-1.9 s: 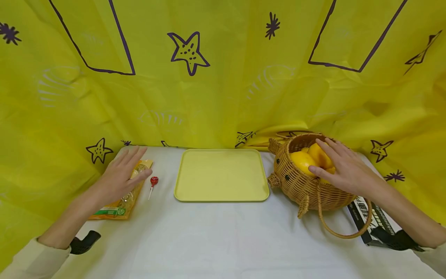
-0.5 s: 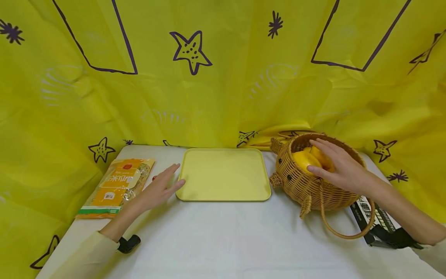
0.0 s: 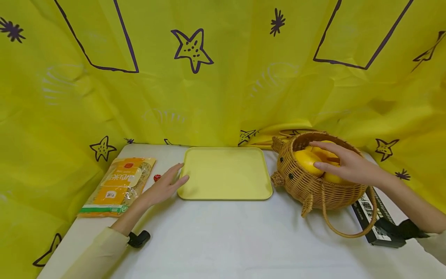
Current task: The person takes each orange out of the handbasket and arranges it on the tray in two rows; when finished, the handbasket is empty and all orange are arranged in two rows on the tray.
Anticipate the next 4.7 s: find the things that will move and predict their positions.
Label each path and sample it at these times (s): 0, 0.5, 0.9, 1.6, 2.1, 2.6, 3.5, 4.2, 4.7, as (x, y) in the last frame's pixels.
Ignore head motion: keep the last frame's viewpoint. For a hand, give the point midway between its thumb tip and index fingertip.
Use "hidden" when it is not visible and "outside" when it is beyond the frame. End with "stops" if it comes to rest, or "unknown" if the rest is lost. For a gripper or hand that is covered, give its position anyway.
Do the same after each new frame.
orange: (307, 162) (307, 162) (307, 162) (307, 162) (307, 162) (308, 163) (308, 163) (314, 155) (312, 143)
right hand: (317, 155) (316, 152) (312, 155) (312, 158) (306, 158) (304, 158) (305, 161) (314, 150) (316, 136)

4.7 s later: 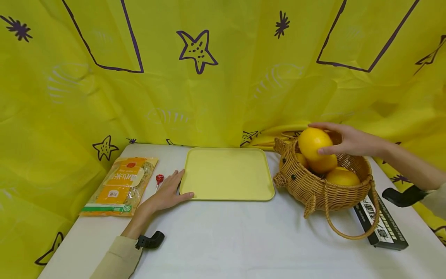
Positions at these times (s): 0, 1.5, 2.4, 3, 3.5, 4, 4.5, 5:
orange: (315, 144) (276, 149) (253, 152) (233, 164) (226, 162) (221, 159) (211, 157) (211, 154)
right hand: (318, 138) (284, 140) (256, 147) (234, 160) (226, 159) (220, 154) (210, 153) (209, 149)

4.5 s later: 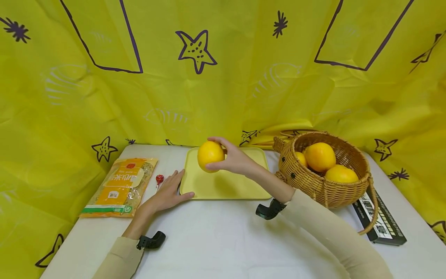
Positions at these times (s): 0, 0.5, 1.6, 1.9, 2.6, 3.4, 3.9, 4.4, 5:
orange: (211, 157) (210, 153) (201, 147) (199, 146) (195, 148) stops
right hand: (210, 152) (209, 149) (200, 143) (198, 142) (194, 143) (192, 145) (192, 144) (193, 140) (219, 174)

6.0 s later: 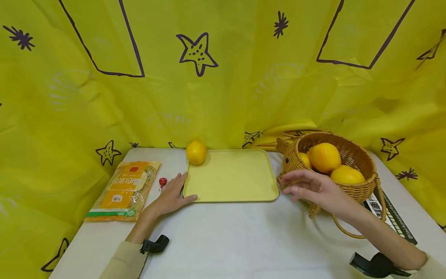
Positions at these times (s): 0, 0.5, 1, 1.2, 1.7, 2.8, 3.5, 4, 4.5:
right hand: (293, 184) (310, 162) (333, 121) (331, 112) (324, 130) (317, 140) (324, 147) (324, 151) (323, 152)

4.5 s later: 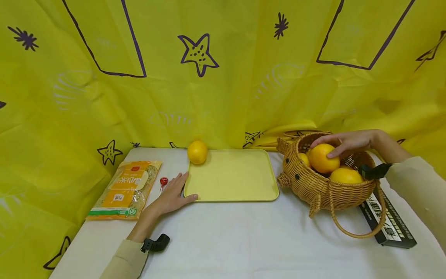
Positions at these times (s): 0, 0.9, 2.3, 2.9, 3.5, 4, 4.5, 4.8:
orange: (324, 158) (325, 156) (313, 122) (286, 139) (263, 163) (248, 174) (243, 180) (243, 183)
right hand: (323, 152) (323, 151) (319, 113) (290, 127) (268, 155) (253, 165) (245, 168) (244, 171)

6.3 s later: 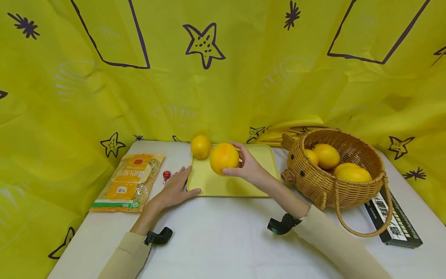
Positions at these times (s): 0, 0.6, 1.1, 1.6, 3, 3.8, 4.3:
orange: (224, 160) (226, 139) (225, 140) (223, 144) stops
right hand: (229, 157) (229, 136) (227, 137) (224, 141) (224, 141) (226, 170) (287, 198)

